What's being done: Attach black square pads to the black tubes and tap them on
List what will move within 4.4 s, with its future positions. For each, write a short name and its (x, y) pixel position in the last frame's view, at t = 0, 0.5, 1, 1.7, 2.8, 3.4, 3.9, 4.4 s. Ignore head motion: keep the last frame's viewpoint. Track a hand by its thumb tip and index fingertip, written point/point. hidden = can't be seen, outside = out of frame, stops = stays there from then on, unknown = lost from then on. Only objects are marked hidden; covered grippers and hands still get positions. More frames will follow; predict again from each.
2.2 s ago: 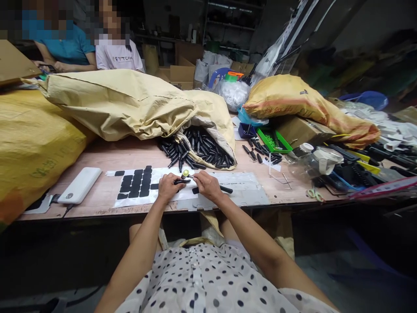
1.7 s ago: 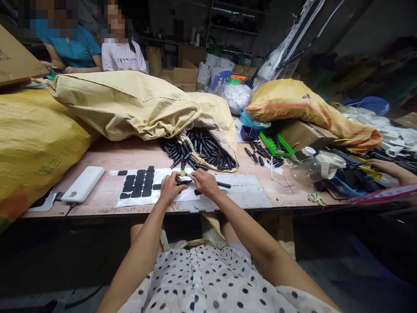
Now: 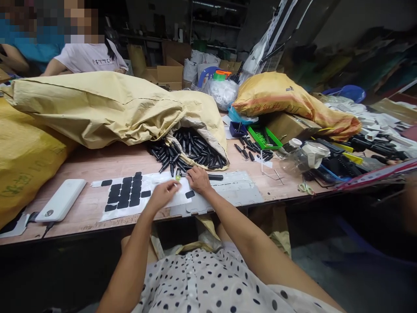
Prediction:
small mallet with yellow tip and black handle: (199, 177) (199, 176) (199, 176) (207, 186) (203, 179) stops
black tube: hidden (159, 167) (176, 188) (177, 186) (176, 187) (186, 235) (182, 233) hidden
left hand: (178, 188)/(180, 189) (161, 170)/(160, 170) (177, 189)/(177, 186) (179, 187)/(179, 185) (179, 188)/(178, 186) (189, 235)/(187, 241) (187, 235)/(186, 235) (170, 168)/(169, 170)
right hand: (186, 176)/(185, 175) (185, 175)/(185, 174) (185, 175)/(185, 175) (191, 182)/(188, 182) (188, 178)/(187, 177) stops

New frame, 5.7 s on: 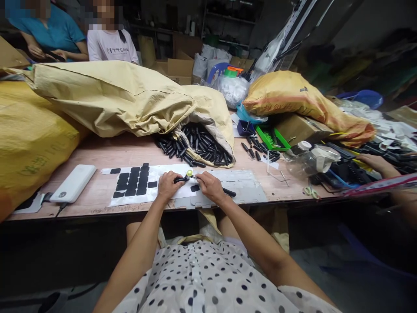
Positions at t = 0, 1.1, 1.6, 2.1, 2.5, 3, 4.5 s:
small mallet with yellow tip and black handle: (211, 184) (207, 177) (207, 175) (207, 175) (207, 176) (206, 175) (209, 180)
black tube: (180, 179) (181, 180) (193, 226) hidden hidden hidden hidden
black tube: hidden hidden hidden hidden (179, 158) (177, 172) (184, 181)
left hand: (182, 181)/(183, 178) (180, 178)/(181, 183) (194, 228)/(195, 229) (185, 227)/(188, 229) (184, 158)/(180, 157) (178, 173)/(176, 172) (184, 183)/(183, 180)

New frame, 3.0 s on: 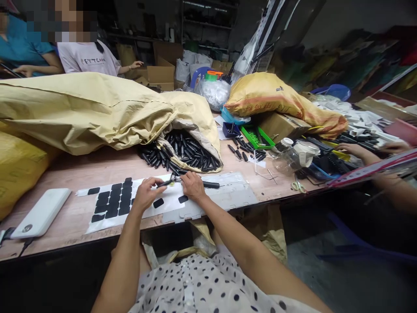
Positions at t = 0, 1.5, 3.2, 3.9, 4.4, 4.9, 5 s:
small mallet with yellow tip and black handle: (195, 183) (198, 188) (195, 185) (195, 185) (195, 185) (199, 190) (200, 194)
black tube: (164, 183) (173, 191) hidden hidden hidden hidden hidden
black tube: hidden hidden hidden hidden (161, 188) (167, 196) (167, 196)
left hand: (165, 185)/(164, 184) (173, 194)/(172, 190) unknown

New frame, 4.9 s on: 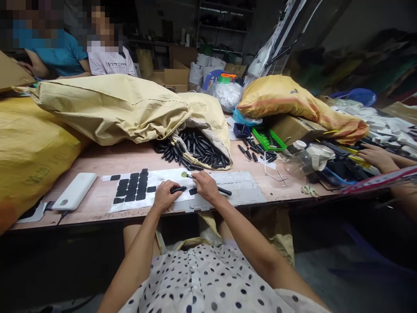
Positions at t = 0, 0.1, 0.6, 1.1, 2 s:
small mallet with yellow tip and black handle: (208, 185) (209, 188) (209, 195) (209, 192) (212, 184)
left hand: (179, 191)/(180, 188) (180, 191)/(180, 188) (180, 191)/(181, 188) (181, 190)/(181, 188) (174, 182)/(172, 192)
right hand: (194, 180)/(188, 177) (195, 182)/(189, 179) (196, 189)/(190, 185) (194, 185)/(189, 181) (199, 181)/(196, 178)

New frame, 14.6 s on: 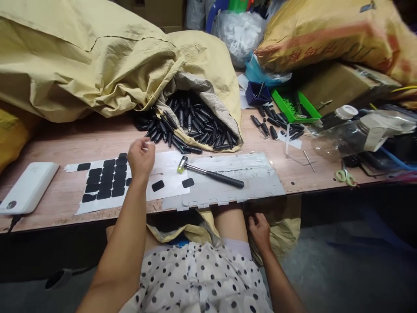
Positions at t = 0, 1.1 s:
left hand: (152, 145)/(151, 141) (146, 157)/(147, 153)

